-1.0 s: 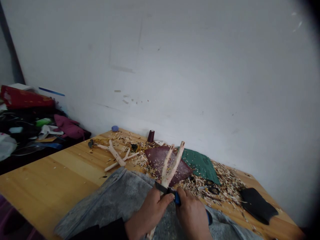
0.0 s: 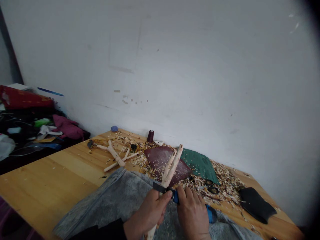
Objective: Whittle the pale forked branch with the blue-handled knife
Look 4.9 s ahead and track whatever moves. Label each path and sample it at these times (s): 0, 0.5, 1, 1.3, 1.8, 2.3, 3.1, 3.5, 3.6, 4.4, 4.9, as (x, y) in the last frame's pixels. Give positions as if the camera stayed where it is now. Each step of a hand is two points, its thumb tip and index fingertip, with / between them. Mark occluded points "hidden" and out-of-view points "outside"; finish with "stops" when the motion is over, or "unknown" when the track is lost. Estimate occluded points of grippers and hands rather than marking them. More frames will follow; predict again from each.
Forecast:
blue-handled knife: (178, 197) (178, 195) (183, 193) (179, 198) (178, 198) (178, 197) (177, 196) (194, 188) (193, 189) (181, 196) (177, 201)
left hand: (172, 190)/(163, 209) (172, 189)/(167, 200) (168, 187)/(166, 197) (168, 198)/(165, 203) (174, 195)/(169, 201) (171, 192)/(163, 210) (172, 190)/(166, 203) (173, 192)/(166, 203) (168, 186)/(167, 201) (164, 193)/(166, 189) (173, 199)/(172, 189)
right hand: (184, 197)/(178, 191) (185, 195)/(181, 189) (178, 188)/(177, 187) (180, 199)/(174, 195) (182, 199)/(176, 194) (184, 197)/(178, 191) (187, 195)/(182, 188) (189, 183)/(190, 184) (184, 183)/(184, 186) (178, 193)/(174, 186) (179, 201)/(174, 199)

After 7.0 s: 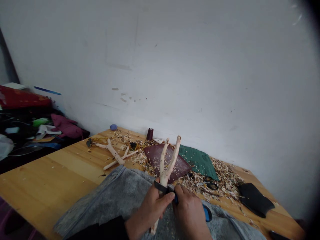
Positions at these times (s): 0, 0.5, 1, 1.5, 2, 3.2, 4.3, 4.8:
blue-handled knife: (177, 198) (177, 198) (178, 198) (178, 198) (177, 198) (178, 197) (190, 187) (178, 194)
left hand: (173, 193)/(171, 188) (173, 194)/(172, 191) (173, 193)/(174, 196) (172, 192)/(169, 205) (175, 193)/(168, 198) (174, 192)/(166, 207) (161, 188)/(164, 186) (163, 197)/(166, 190)
right hand: (178, 197)/(175, 197) (177, 197)/(175, 196) (179, 197)/(176, 195) (181, 196)/(177, 195) (179, 197)/(175, 197) (182, 196)/(177, 192) (181, 183)/(180, 187) (173, 193)/(172, 190)

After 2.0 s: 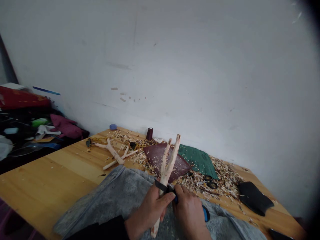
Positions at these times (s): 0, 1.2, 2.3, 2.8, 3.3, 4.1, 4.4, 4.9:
blue-handled knife: (177, 197) (178, 196) (189, 186) (178, 193) (176, 196) stops
left hand: (174, 193)/(168, 197) (173, 191)/(165, 206) (161, 188)/(164, 185) (163, 196)/(165, 189) (174, 196)/(171, 183) (172, 194)/(169, 199) (173, 193)/(164, 206) (174, 192)/(164, 209)
right hand: (179, 196)/(174, 197) (182, 196)/(176, 191) (181, 182)/(179, 186) (173, 192)/(171, 189) (180, 197)/(176, 196) (182, 195)/(177, 194) (182, 194)/(177, 192) (182, 193)/(177, 190)

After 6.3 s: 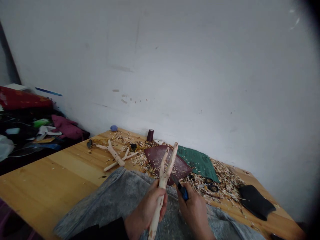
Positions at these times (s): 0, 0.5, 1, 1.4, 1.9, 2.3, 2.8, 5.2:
blue-handled knife: (183, 192) (179, 196) (176, 199) stops
left hand: (165, 193)/(166, 191) (167, 197)/(169, 191) (168, 202)/(170, 196) (174, 199)/(172, 192) (173, 197)/(171, 195) (175, 196)/(171, 198) (175, 201)/(173, 191) (175, 199)/(174, 190)
right hand: (181, 190)/(180, 189) (179, 197)/(175, 194) (180, 201)/(175, 198) (180, 200)/(175, 199) (182, 198)/(177, 195) (182, 199)/(176, 197) (179, 202)/(175, 200) (180, 200)/(175, 200)

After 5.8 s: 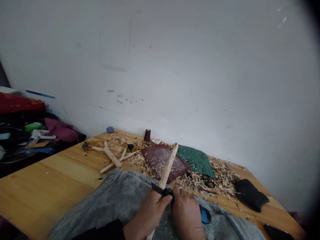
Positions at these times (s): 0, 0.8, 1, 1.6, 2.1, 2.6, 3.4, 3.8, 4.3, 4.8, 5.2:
pale forked branch: (161, 187) (161, 184) (161, 182) (157, 182) (161, 177) (163, 180) (161, 182) stops
blue-handled knife: (175, 199) (190, 188) (191, 188) (188, 186) (190, 188) (190, 187) (187, 190) (186, 188) (184, 187) (180, 193) (177, 197)
left hand: (170, 196)/(170, 199) (164, 183)/(165, 191) (159, 180)/(164, 194) (160, 182)/(163, 180) (164, 181)/(165, 181) (166, 194)/(168, 186) (164, 183)/(166, 187) (162, 191)/(167, 188) (164, 191)/(168, 184) (162, 188)/(166, 187) (167, 194)/(168, 189)
right hand: (180, 196)/(174, 195) (181, 182)/(180, 187) (182, 179)/(182, 191) (181, 179)/(179, 190) (183, 181)/(177, 182) (188, 184)/(181, 178) (185, 190)/(175, 183) (185, 184)/(176, 193) (182, 184)/(175, 189) unknown

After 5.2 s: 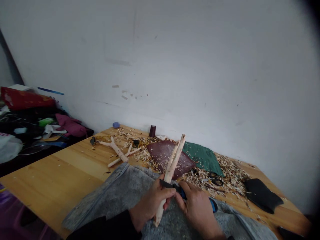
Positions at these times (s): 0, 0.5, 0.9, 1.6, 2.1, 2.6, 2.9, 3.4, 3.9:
left hand: (174, 190)/(174, 185) (177, 190)/(175, 186) (177, 191)/(175, 184) (176, 188)/(174, 184) (175, 184)/(172, 192) (174, 182)/(172, 184) (177, 185)/(174, 192) (175, 187)/(171, 193) (174, 186)/(172, 182)

